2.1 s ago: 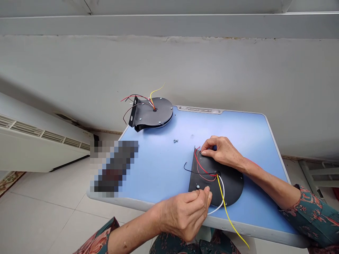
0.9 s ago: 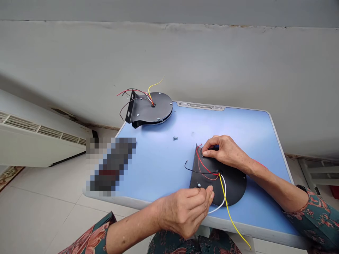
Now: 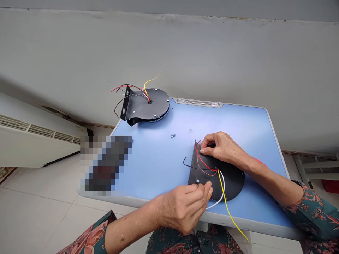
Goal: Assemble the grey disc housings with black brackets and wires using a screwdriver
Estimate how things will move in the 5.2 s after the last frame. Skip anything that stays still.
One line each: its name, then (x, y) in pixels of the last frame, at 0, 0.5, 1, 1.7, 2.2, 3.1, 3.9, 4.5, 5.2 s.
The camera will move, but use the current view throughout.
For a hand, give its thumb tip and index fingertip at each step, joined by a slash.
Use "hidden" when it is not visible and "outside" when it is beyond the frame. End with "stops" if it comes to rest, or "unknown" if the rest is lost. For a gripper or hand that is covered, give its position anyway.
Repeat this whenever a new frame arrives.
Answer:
red-handled screwdriver: (260, 162) (260, 162) (260, 162) (280, 176) hidden (213, 172) (202, 172) (204, 181) (213, 184)
left hand: (204, 207)/(212, 196) (205, 206)/(212, 195) (204, 203)/(212, 194) (210, 202)/(215, 195) (211, 202)/(214, 194) (208, 203)/(214, 194) (208, 199)/(213, 193) stops
right hand: (204, 150)/(203, 153) (202, 150)/(204, 153) (231, 128)/(226, 133) (270, 166)/(265, 162) (280, 104)/(257, 114) (215, 135)/(214, 137) (215, 127)/(208, 113) (208, 117)/(207, 117) (213, 120)/(215, 119)

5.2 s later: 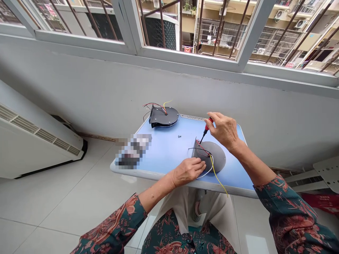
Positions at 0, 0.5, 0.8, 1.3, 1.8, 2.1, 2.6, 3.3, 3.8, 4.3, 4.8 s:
red-handled screwdriver: (206, 129) (206, 130) (204, 130) (203, 131) (202, 129) (202, 129) (207, 129) (222, 131) (206, 147) (206, 148) (203, 147)
right hand: (206, 120)/(206, 121) (206, 123)/(209, 126) (207, 125)/(201, 121) (205, 125)/(201, 124) (203, 125)/(199, 121) (203, 126)/(201, 123) (205, 124)/(205, 122) (226, 125)/(223, 125) (209, 140)/(209, 142) (208, 140)/(209, 144) (205, 141)/(205, 144)

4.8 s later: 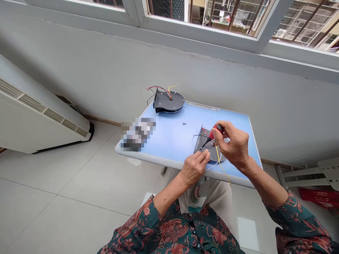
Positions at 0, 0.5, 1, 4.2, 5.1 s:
red-handled screwdriver: (212, 135) (209, 132) (203, 130) hidden (215, 133)
left hand: (207, 158)/(211, 155) (208, 159)/(211, 155) (209, 162)/(210, 156) (195, 150)/(197, 145) (210, 142)/(210, 143)
right hand: (214, 129)/(214, 132) (211, 124)/(211, 127) (202, 125)/(208, 129) unknown

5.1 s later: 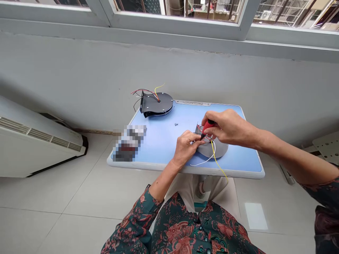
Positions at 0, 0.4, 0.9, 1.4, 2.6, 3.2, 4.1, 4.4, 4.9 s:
red-handled screwdriver: (205, 131) (200, 142) (203, 137) (208, 135) (202, 144) hidden hidden hidden hidden
left hand: (203, 140)/(203, 141) (195, 136)/(193, 144) (194, 141)/(194, 144) (194, 140)/(195, 146) (199, 139)/(197, 137) (198, 139)/(196, 139) (198, 140)/(197, 138) (199, 140)/(198, 139) (199, 141)/(199, 140)
right hand: (209, 130)/(204, 129) (209, 135)/(210, 139) (206, 136)/(206, 135) (205, 133)/(211, 131) (206, 138)/(207, 136) (202, 136)/(206, 138) (208, 145)/(208, 148) (209, 146)/(204, 146) (207, 143)/(206, 149)

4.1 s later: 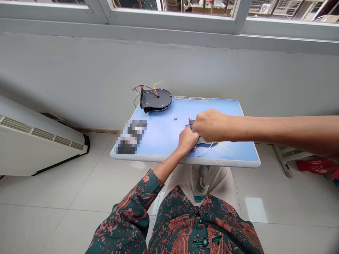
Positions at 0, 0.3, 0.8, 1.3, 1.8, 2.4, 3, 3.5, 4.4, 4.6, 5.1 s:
grey disc housing with bracket and wires: (205, 133) (205, 133) (205, 133) (206, 133) (206, 131) (206, 131) (207, 132) (205, 137) (202, 143) stops
red-handled screwdriver: hidden hidden hidden hidden (232, 110) (221, 110) (219, 112) (215, 118) (213, 122) stops
left hand: (197, 133)/(196, 132) (198, 133)/(197, 133) (197, 134)/(197, 134) (197, 132)/(195, 131) (184, 129)/(184, 134) (176, 119)/(178, 120) (202, 114)/(205, 114) (202, 117)/(206, 119) (201, 122)/(204, 123) (201, 122)/(205, 124) (204, 123)/(208, 124)

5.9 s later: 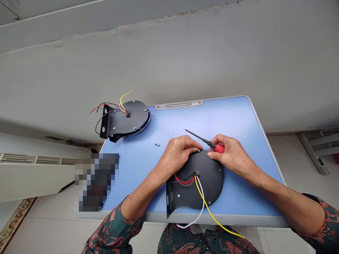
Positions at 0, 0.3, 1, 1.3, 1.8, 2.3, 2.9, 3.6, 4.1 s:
red-handled screwdriver: (210, 143) (210, 143) (283, 128) (255, 125) (221, 146) (219, 146) (218, 146) (215, 151) (210, 156)
right hand: (210, 154)/(212, 150) (209, 154)/(212, 151) (301, 131)/(324, 121) (275, 102)/(286, 102) (216, 139)/(224, 134) (217, 138)/(224, 134) (215, 138)/(222, 136) (212, 145)/(216, 140) (210, 160)/(206, 145)

